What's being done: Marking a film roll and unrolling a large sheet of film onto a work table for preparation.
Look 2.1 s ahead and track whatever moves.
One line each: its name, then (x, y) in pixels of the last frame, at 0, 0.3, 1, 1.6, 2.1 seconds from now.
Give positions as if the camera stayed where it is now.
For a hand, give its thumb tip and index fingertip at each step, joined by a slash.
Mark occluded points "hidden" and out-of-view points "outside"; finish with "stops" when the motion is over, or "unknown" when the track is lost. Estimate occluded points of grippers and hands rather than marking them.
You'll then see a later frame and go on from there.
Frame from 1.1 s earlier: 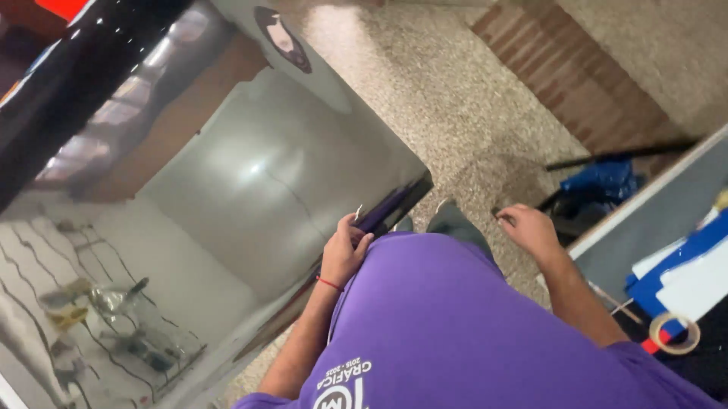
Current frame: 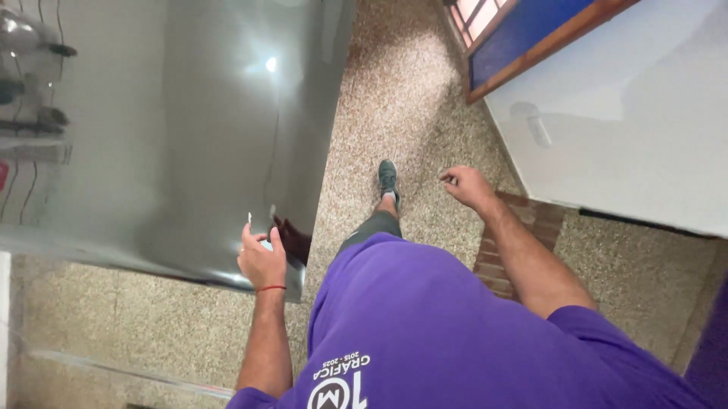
small thin white marking tool: (249, 220) (307, 137) (341, 29) outside outside
small dark metal-tipped tool: (447, 178) (458, 143) outside hidden hidden
left hand: (276, 227)/(249, 222) (314, 144)/(302, 139) (369, 34)/(342, 34) outside outside
right hand: (446, 184)/(444, 178) (458, 142)/(453, 131) outside outside outside

